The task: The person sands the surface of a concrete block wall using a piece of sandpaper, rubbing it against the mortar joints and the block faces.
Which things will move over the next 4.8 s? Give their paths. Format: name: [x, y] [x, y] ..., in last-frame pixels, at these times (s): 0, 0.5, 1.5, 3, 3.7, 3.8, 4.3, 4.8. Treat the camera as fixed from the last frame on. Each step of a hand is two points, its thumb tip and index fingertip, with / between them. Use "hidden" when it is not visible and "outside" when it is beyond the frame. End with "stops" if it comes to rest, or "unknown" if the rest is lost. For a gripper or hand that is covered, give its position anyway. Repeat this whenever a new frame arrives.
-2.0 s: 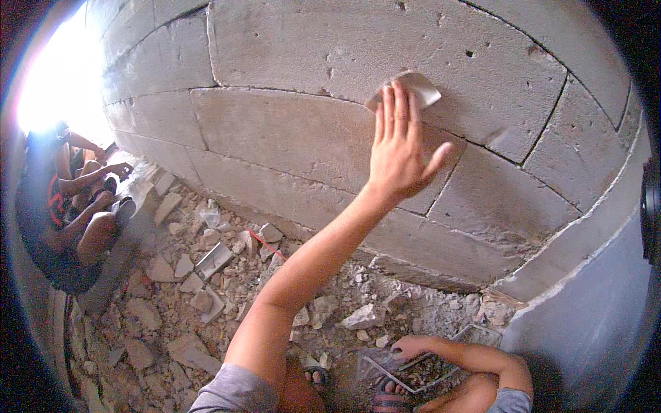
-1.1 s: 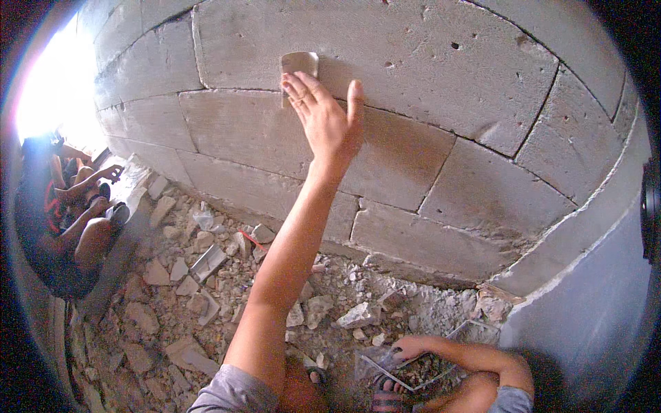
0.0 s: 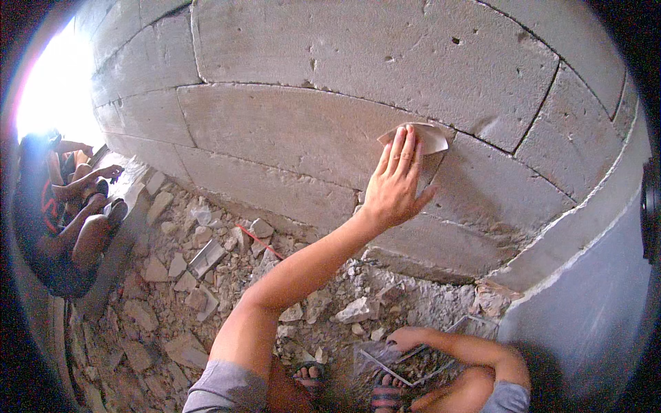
piece of sandpaper: [417, 138] [373, 68] [303, 66] [291, 34] [348, 59] [376, 70] [366, 54] [228, 68]
left hand: [436, 185]/[416, 137] [410, 112]/[370, 67] [359, 89]/[300, 67] [331, 55]/[285, 35] [397, 96]/[344, 56] [423, 115]/[375, 65] [414, 93]/[363, 49] [262, 68]/[228, 67]
right hand: [389, 350]/[387, 345] [394, 353]/[391, 346] [393, 354]/[393, 348] [394, 353]/[395, 347] [397, 353]/[398, 346] [396, 353]/[396, 346] [397, 352]/[396, 346] [404, 356]/[404, 350]

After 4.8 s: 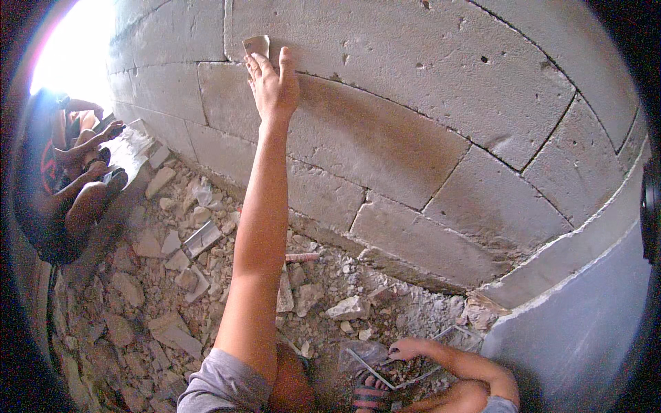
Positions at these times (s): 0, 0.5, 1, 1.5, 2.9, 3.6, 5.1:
piece of sandpaper: [256, 50] [442, 38] [434, 24] [279, 49] [272, 87] [421, 141] [291, 84]
left hand: [291, 55]/[255, 49] [505, 96]/[455, 34] [490, 78]/[441, 23] [326, 55]/[278, 45] [320, 96]/[282, 86] [420, 185]/[424, 145] [330, 112]/[296, 90]

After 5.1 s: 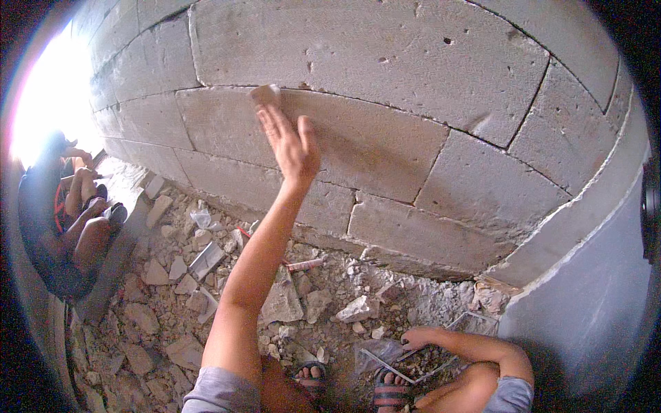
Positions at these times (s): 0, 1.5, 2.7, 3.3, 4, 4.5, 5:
piece of sandpaper: [265, 99] [297, 102] [361, 115] [291, 79] [370, 122] [276, 84] [281, 93]
left hand: [307, 120]/[271, 103] [349, 127]/[303, 108] [395, 165]/[365, 127] [333, 119]/[297, 92] [389, 173]/[368, 132] [316, 120]/[281, 98] [330, 122]/[287, 105]

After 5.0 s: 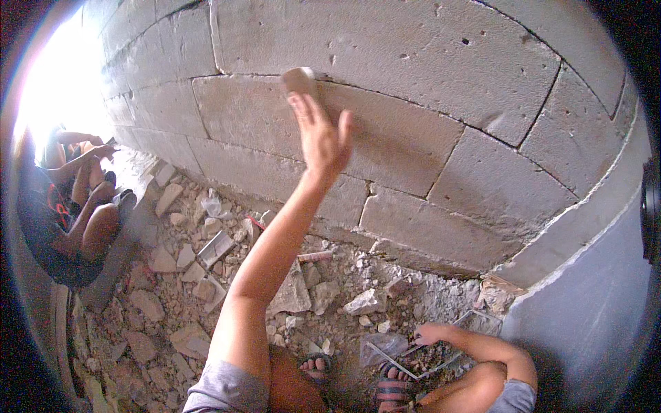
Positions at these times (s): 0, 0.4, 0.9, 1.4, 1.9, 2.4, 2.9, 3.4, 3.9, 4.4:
piece of sandpaper: [299, 84] [385, 125] [280, 75] [277, 82] [276, 78] [249, 90] [240, 94] [232, 97] [388, 122] [253, 76]
left hand: [347, 115]/[305, 96] [399, 173]/[381, 130] [331, 103]/[289, 86] [323, 106]/[285, 89] [317, 88]/[279, 81] [283, 93]/[254, 90] unknown

